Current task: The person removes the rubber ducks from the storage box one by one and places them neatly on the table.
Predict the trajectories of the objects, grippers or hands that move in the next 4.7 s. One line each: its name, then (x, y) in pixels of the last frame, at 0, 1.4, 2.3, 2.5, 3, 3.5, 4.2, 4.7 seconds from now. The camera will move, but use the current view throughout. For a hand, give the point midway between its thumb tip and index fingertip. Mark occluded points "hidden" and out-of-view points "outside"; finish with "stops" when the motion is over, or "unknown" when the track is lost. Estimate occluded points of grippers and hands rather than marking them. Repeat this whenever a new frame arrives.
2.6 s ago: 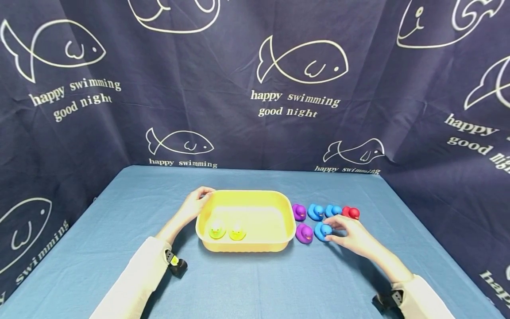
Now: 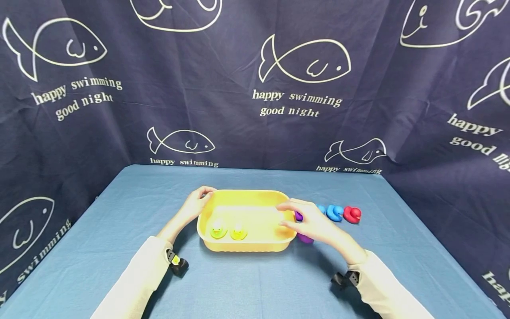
yellow rubber duck: (238, 233) (238, 233) (237, 232) (237, 231) (237, 230) (236, 230) (240, 226) (246, 224)
right hand: (284, 218) (246, 225) (237, 230) (239, 231) (239, 230) (239, 230) (244, 225) (249, 225)

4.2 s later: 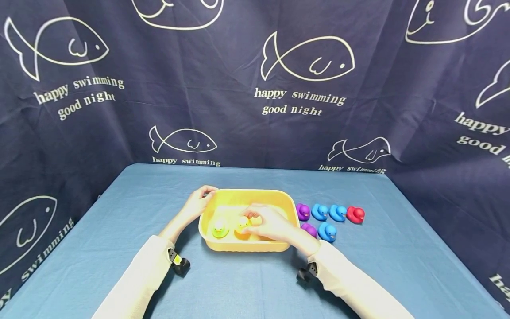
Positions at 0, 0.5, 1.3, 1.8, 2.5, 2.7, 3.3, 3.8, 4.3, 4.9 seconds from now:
yellow rubber duck: (242, 226) (247, 224) (260, 224) (268, 222) (283, 220) (288, 220) (300, 217) (309, 219) (315, 221) (326, 223)
right hand: (246, 225) (251, 225) (264, 226) (272, 224) (288, 223) (292, 222) (304, 219) (314, 220) (322, 221) (333, 223)

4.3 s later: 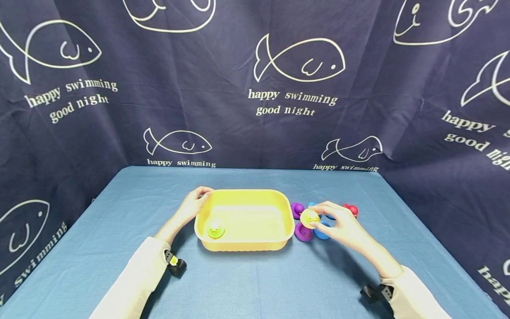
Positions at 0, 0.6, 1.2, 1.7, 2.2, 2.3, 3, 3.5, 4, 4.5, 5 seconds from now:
yellow rubber duck: (309, 219) (320, 221) (330, 221) (338, 222) (342, 227) stops
right hand: (316, 219) (327, 221) (339, 222) (347, 223) (350, 228) (351, 228) (348, 231) (348, 231) (347, 219) (331, 215) (308, 215)

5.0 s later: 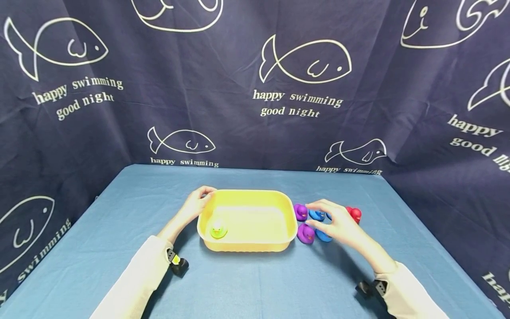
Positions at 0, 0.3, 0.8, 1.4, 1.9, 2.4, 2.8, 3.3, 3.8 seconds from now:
right hand: (311, 217) (300, 218) (282, 218) (261, 222) (244, 226) (232, 229) (224, 231) (219, 228) (218, 229)

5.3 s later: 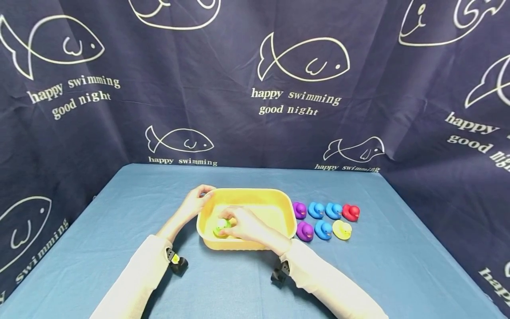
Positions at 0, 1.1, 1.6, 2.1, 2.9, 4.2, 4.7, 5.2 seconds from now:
light green rubber duck: (222, 227) (239, 220) (247, 220) (257, 218) (278, 213) (298, 214) (306, 219) (311, 222)
right hand: (222, 228) (241, 219) (249, 220) (259, 218) (280, 214) (304, 215) (312, 219) (318, 222)

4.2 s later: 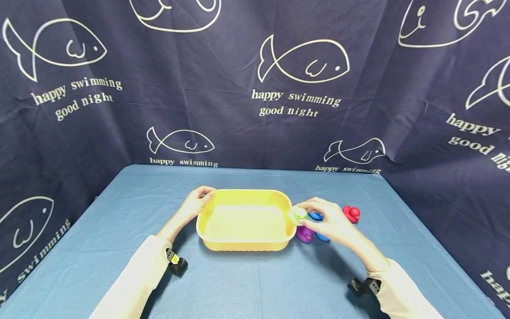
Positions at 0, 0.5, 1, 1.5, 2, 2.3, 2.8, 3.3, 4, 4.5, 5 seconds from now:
light green rubber duck: (297, 215) (305, 220) (311, 223) (322, 223) (329, 224) (334, 224) (344, 223) (353, 223) (362, 227) (360, 232) (361, 232)
right hand: (303, 216) (312, 220) (318, 223) (329, 222) (337, 223) (341, 223) (351, 222) (361, 222) (370, 226) (367, 231) (367, 232)

